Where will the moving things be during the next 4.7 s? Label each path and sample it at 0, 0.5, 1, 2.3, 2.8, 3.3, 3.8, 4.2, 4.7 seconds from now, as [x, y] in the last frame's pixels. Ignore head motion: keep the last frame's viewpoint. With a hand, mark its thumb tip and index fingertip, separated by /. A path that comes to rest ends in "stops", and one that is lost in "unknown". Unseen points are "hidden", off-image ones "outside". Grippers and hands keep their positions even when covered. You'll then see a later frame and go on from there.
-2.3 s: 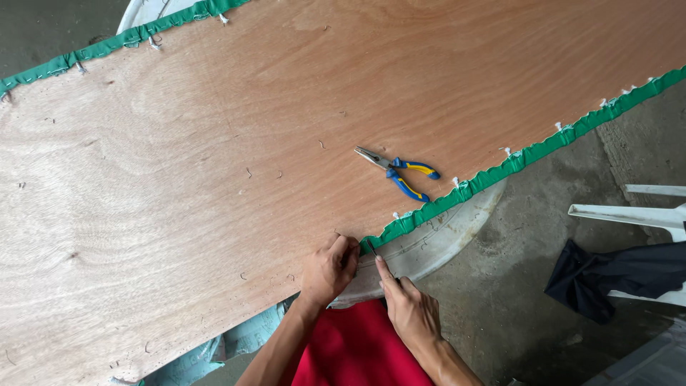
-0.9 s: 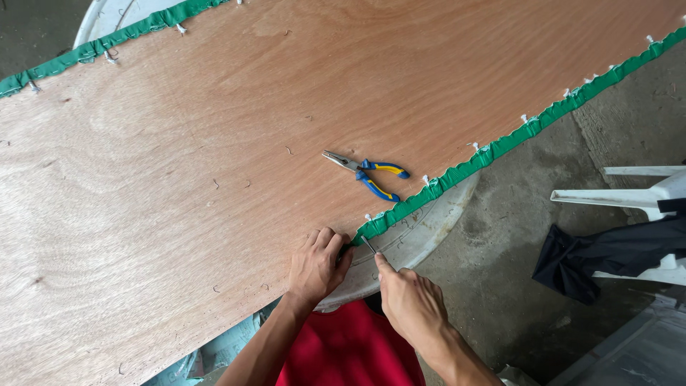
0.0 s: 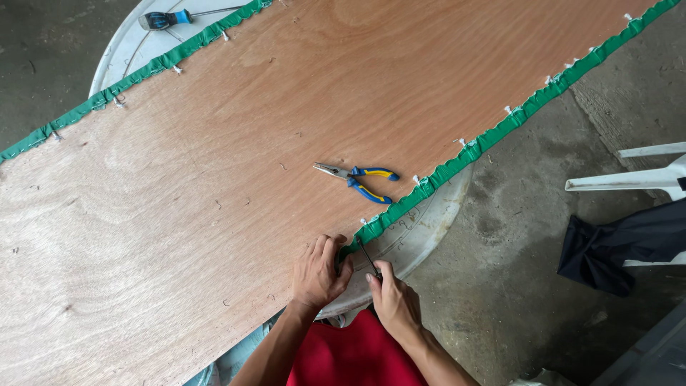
blue and yellow needle-nose pliers: [352, 177] [352, 177] [352, 177] [352, 177] [352, 177] [352, 177] [359, 176] [380, 195] [398, 273]
bent screwdriver with black handle: [374, 269] [390, 257] [382, 259] [398, 238] [390, 242] [421, 167] [412, 155] stops
left hand: [350, 259]/[343, 239] [355, 256]/[348, 245] [356, 250]/[350, 243] [354, 247]/[349, 239] [356, 249]/[351, 241] [349, 249]/[348, 241] [352, 267]/[342, 260] stops
right hand: [371, 273]/[377, 260] [383, 262]/[389, 234] [385, 272]/[386, 250] [380, 268]/[381, 245] [370, 255]/[379, 239] [402, 182]/[401, 164] [356, 193]/[363, 162] [382, 199]/[373, 199] [413, 293]/[384, 266]

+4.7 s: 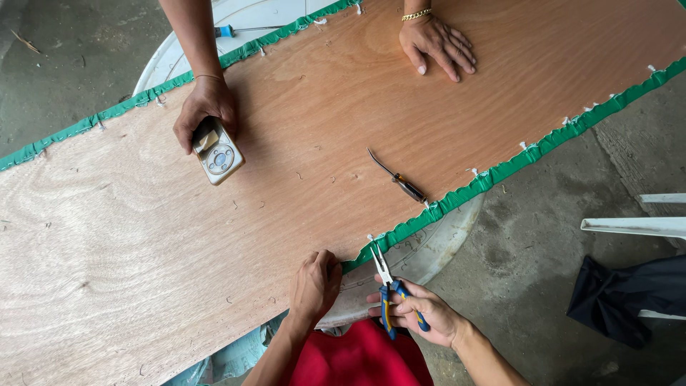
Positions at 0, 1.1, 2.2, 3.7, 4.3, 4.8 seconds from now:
blue and yellow needle-nose pliers: [390, 286] [383, 289] [366, 300] [387, 339] [404, 229] [364, 179]
left hand: [338, 265]/[333, 264] [338, 265]/[333, 263] [339, 265]/[334, 264] [358, 292]/[348, 281] [338, 304]/[343, 280] [338, 318]/[341, 289]
right hand: [402, 307]/[378, 278] [387, 308]/[372, 289] [373, 313]/[351, 298] [390, 361]/[373, 333] [403, 255]/[399, 229] [357, 204]/[366, 162]

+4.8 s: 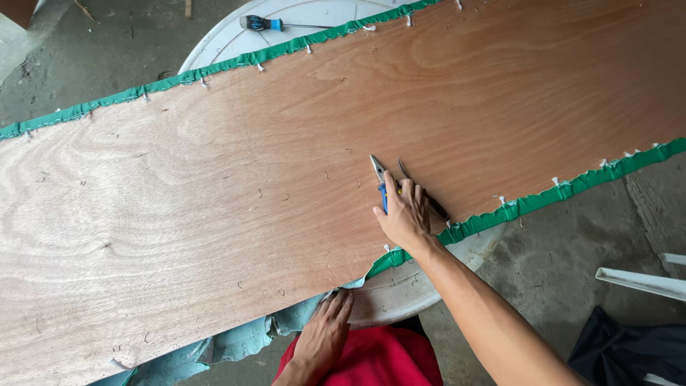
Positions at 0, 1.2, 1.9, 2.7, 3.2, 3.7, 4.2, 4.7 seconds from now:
bent screwdriver with black handle: [424, 195] [420, 232] [409, 269] [397, 265] [403, 275] [400, 273] [397, 276] [402, 273]
green vinyl upholstery cover: [362, 279] [347, 287] [345, 291] [339, 289] [338, 287] [338, 291] [337, 292] [343, 292]
left hand: [341, 322]/[348, 293] [326, 305]/[326, 302] [325, 304]/[326, 302] [321, 295]/[324, 288] [316, 289]/[320, 283] [318, 291]/[322, 285] [318, 292]/[322, 288] [329, 297]/[325, 294]
right hand: [375, 212]/[389, 171] [422, 243]/[423, 226] [420, 284]/[419, 276] [409, 285]/[406, 286] [402, 300]/[403, 273] [412, 296]/[406, 268] [393, 302]/[398, 277] [393, 299]/[405, 272]

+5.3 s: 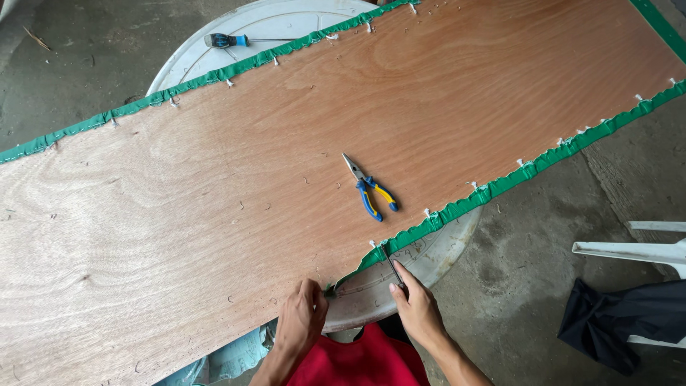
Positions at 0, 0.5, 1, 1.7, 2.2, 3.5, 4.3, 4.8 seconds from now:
blue and yellow needle-nose pliers: [364, 183] [364, 183] [364, 183] [410, 272] [407, 282] [388, 178] [382, 184] [382, 184]
bent screwdriver with black handle: [399, 279] [419, 234] [389, 161] [408, 171] [408, 171] [408, 171] [407, 184] [415, 247]
green vinyl upholstery cover: [334, 287] [335, 293] [334, 299] [374, 261] [383, 254] [405, 263] [390, 266] [390, 266]
left hand: [318, 292]/[316, 295] [330, 302]/[323, 298] [330, 308]/[326, 312] [375, 280]/[366, 270] [377, 257]/[372, 254] [411, 284]/[398, 254] [385, 241]/[370, 215] [340, 239]/[342, 220]
right hand: [391, 284]/[397, 260] [414, 244]/[417, 222] [379, 184]/[387, 158] [417, 292]/[397, 272] [413, 298]/[393, 280] [380, 200]/[387, 160] [397, 197]/[401, 177] [416, 257]/[413, 250]

